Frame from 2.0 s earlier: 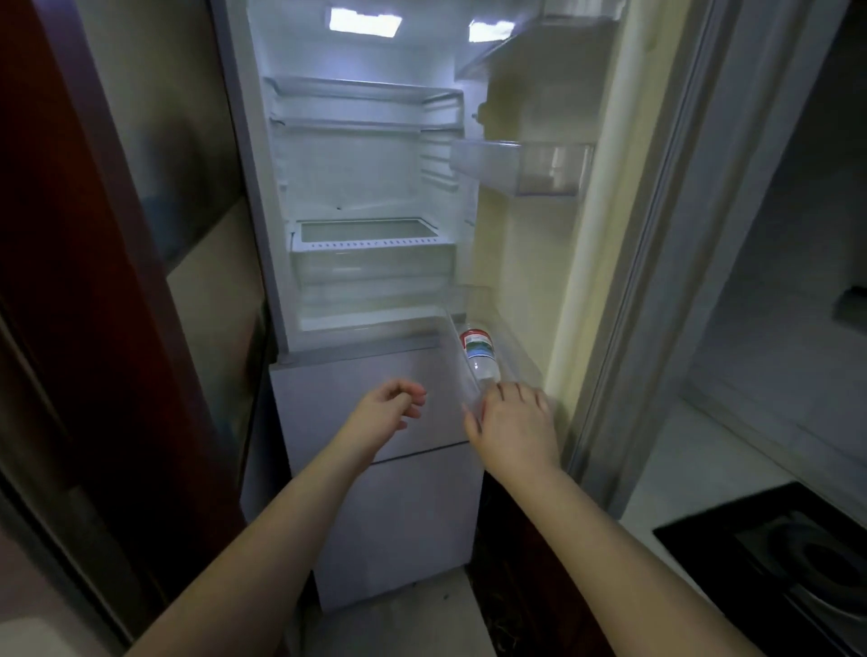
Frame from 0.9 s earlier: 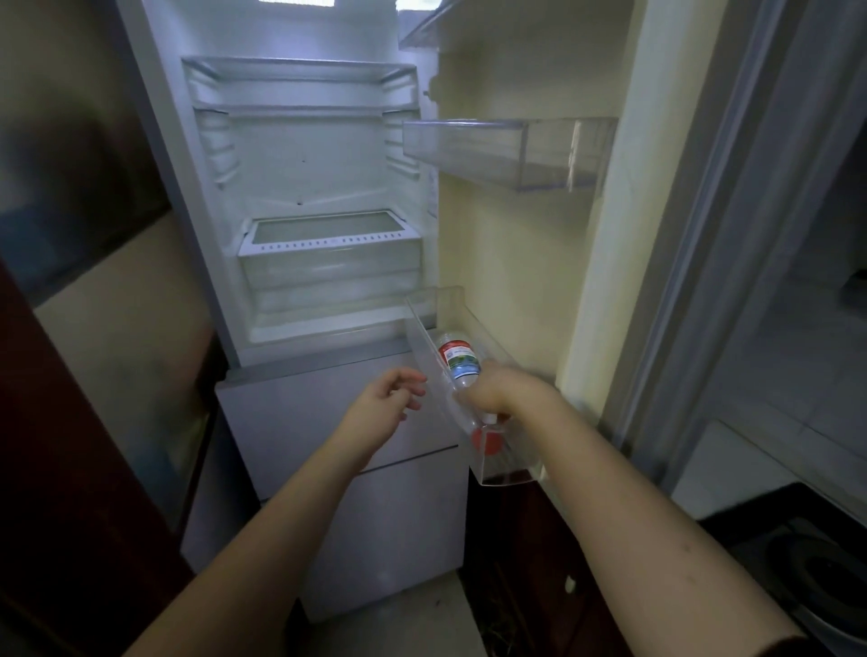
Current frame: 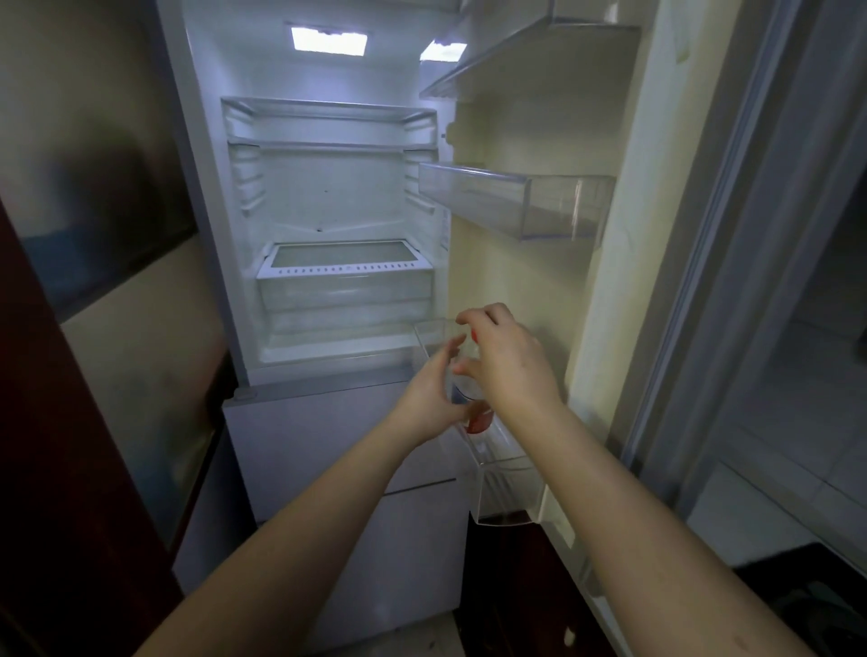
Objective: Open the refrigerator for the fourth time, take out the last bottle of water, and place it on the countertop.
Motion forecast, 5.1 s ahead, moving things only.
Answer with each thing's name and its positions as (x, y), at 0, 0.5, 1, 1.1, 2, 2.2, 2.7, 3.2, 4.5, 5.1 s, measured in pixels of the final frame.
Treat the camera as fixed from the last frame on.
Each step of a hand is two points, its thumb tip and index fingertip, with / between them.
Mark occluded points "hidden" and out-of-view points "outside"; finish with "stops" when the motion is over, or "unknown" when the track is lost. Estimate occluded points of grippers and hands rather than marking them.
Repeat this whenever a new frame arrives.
clear water bottle with red cap: (471, 386) (480, 380) (469, 364) (464, 363) (504, 524) (607, 610) hidden hidden hidden hidden
left hand: (492, 408)/(463, 339) (503, 402)/(483, 369) (497, 357)/(482, 342) (488, 354)/(478, 339) (546, 546)/(531, 469) (660, 642)/(642, 556) unknown
right hand: (457, 359)/(456, 317) (472, 348)/(474, 289) (485, 361)/(492, 317) (486, 364)/(493, 327) (636, 519)/(679, 449) (772, 617)/(830, 535) unknown

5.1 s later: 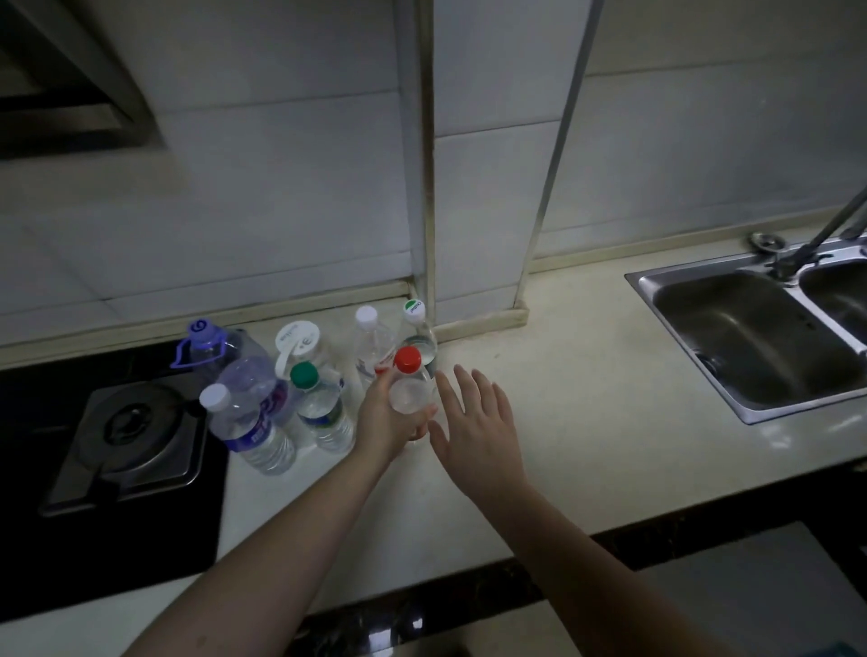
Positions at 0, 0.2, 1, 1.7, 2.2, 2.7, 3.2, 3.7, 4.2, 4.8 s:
left hand: (438, 403)/(414, 369) (438, 403)/(415, 369) (391, 403)/(365, 384) (202, 452)/(152, 390) outside unknown
right hand: (431, 417)/(447, 378) (432, 418)/(445, 376) (410, 398)/(426, 355) (241, 429)/(266, 370) outside unknown

